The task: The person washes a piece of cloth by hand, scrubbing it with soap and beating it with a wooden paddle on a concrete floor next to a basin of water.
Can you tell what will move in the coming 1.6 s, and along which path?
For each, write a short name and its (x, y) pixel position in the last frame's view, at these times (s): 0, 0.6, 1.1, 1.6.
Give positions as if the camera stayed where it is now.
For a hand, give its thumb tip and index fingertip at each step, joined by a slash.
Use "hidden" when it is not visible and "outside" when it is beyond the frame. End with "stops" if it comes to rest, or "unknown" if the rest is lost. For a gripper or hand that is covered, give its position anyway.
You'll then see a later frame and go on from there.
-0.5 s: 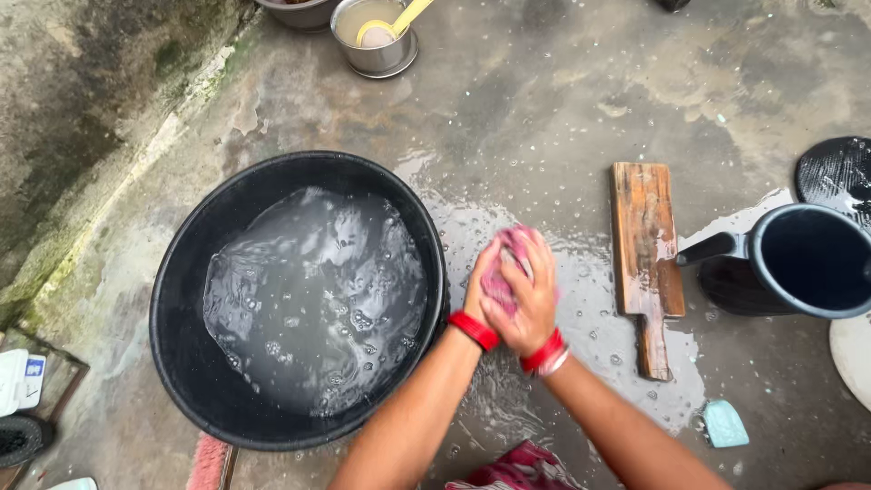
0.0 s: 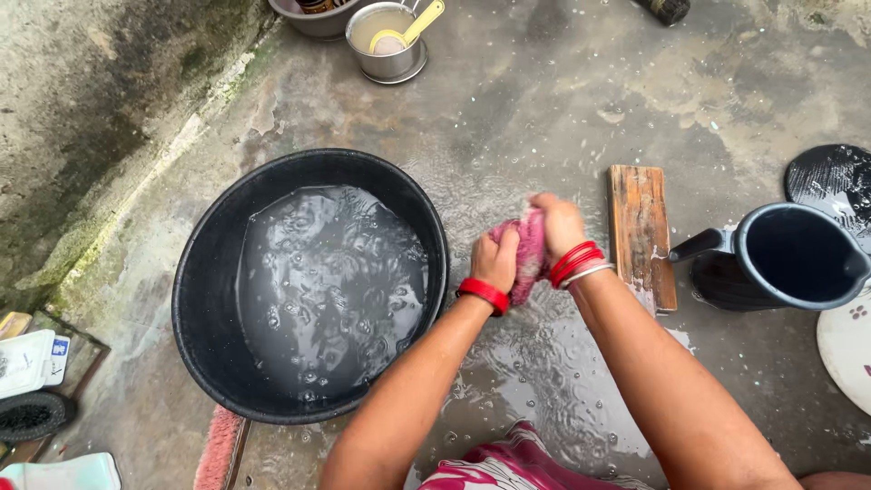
pink wet cloth: (525, 253) (519, 294) (514, 207) (534, 249)
left hand: (512, 232)/(514, 242) (513, 328)/(505, 290) (494, 189)/(521, 190) (524, 201)/(522, 194)
right hand: (540, 195)/(534, 207) (510, 314)/(514, 285) (494, 236)/(517, 194) (570, 192)/(543, 200)

